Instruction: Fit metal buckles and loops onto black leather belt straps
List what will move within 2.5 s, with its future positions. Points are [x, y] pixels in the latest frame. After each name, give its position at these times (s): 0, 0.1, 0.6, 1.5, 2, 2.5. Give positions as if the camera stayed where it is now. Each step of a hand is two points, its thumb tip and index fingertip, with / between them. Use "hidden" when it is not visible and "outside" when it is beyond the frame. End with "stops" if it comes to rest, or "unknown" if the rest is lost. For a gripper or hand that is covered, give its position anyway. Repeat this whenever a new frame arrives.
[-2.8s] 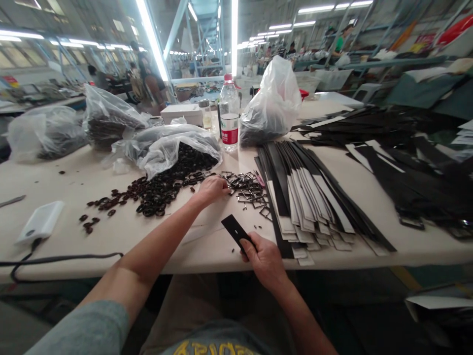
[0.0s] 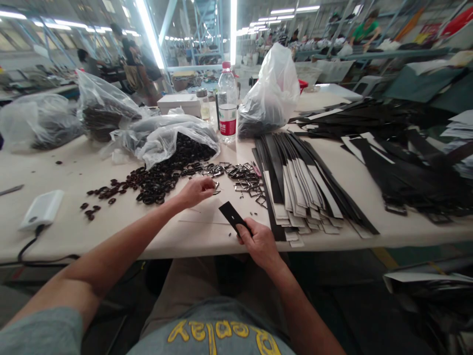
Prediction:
black leather belt strap: [234, 217] [234, 217] [224, 223] [228, 227] [231, 214] [231, 215]
square metal buckle: [214, 185] [214, 188] [224, 198] [220, 209] [236, 224] [238, 224]
left hand: [212, 190]/[212, 192] [213, 187]/[211, 189] [224, 193]/[218, 193] [216, 204]/[214, 206] [233, 221]/[230, 225] [236, 220]/[230, 206]

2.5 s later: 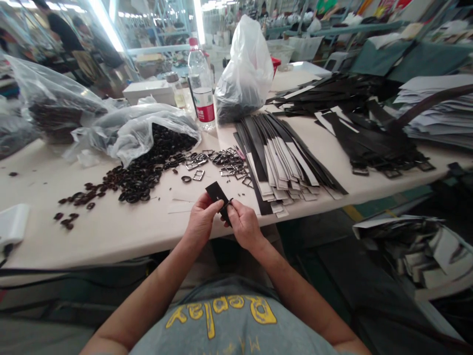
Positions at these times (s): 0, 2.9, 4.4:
black leather belt strap: [220, 198] [220, 243] [216, 175]
square metal buckle: [227, 205] [200, 233] [218, 200]
left hand: [224, 201]/[217, 190] [201, 242]/[203, 237] [213, 204]/[215, 203]
right hand: [228, 205]/[226, 214] [245, 236]/[243, 232] [217, 192]/[211, 196]

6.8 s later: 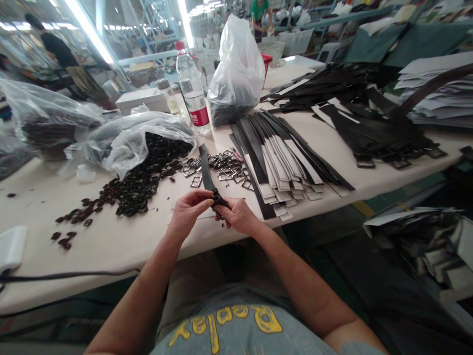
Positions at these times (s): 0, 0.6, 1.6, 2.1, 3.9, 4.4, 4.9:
black leather belt strap: [208, 180] [208, 183] [207, 187] [196, 189] [344, 121] [344, 121] hidden
black leather belt strap: hidden hidden hidden hidden [316, 152] [303, 145] [313, 136]
left hand: [215, 201]/[211, 196] [211, 207]/[211, 200] [206, 196]/[209, 201] [212, 194]/[213, 192] unknown
right hand: [214, 206]/[215, 212] [213, 208]/[214, 213] [217, 206]/[217, 213] [214, 204]/[218, 212] [322, 140]/[322, 139] [303, 145]/[309, 146] [305, 129]/[304, 126]

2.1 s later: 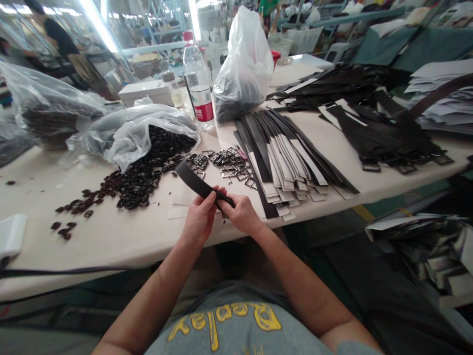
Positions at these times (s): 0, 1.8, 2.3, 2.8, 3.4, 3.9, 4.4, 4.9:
black leather belt strap: [200, 185] [351, 124] [351, 124] hidden hidden hidden hidden hidden
black leather belt strap: hidden [321, 153] [307, 146] [319, 137] [224, 237] [215, 250] [206, 252] [211, 252]
right hand: [217, 202]/[220, 209] [328, 142]/[327, 141] [308, 146]/[314, 147] [311, 130]/[310, 127] [259, 251]/[253, 244] [258, 257]/[250, 245] [204, 259]/[201, 245] [211, 257]/[208, 259]

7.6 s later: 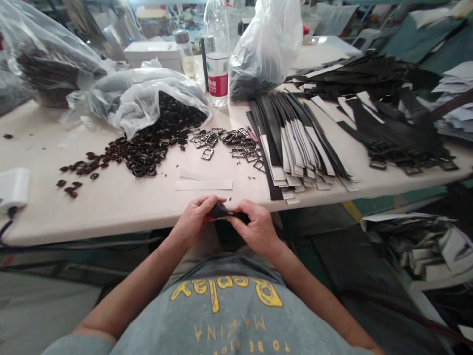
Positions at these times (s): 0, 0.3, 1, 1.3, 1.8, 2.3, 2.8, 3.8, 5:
black leather belt strap: [228, 213] [225, 210] [225, 208] [223, 211] [223, 211] [237, 197] [246, 187] [246, 188] [236, 190]
small black belt loop: [215, 210] [226, 209] [229, 211] hidden hidden hidden hidden hidden hidden
square metal buckle: [207, 154] [207, 154] [207, 154] [207, 154] [207, 154] [207, 154] [209, 152] [220, 168] [240, 193]
left hand: [218, 197]/[223, 202] [225, 202]/[231, 198] [213, 198]/[214, 198] [218, 204]/[217, 193] [212, 204]/[213, 186] [191, 178]/[195, 171] [207, 153]/[210, 155] [215, 155]/[209, 157] [233, 191]/[229, 192]
right hand: [229, 216]/[229, 218] [226, 217]/[226, 209] [233, 217]/[230, 221] [218, 219]/[221, 200] [222, 216]/[222, 203] [235, 202]/[235, 194] [242, 195]/[244, 187] [250, 192]/[248, 193] [240, 195]/[237, 195]

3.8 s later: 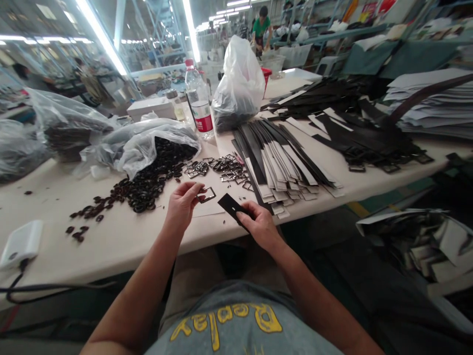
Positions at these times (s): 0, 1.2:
square metal buckle: [208, 194] [230, 215]
left hand: [201, 185]/[198, 187] [222, 214]/[220, 216]
right hand: [238, 213]/[237, 214] [230, 217]/[228, 217]

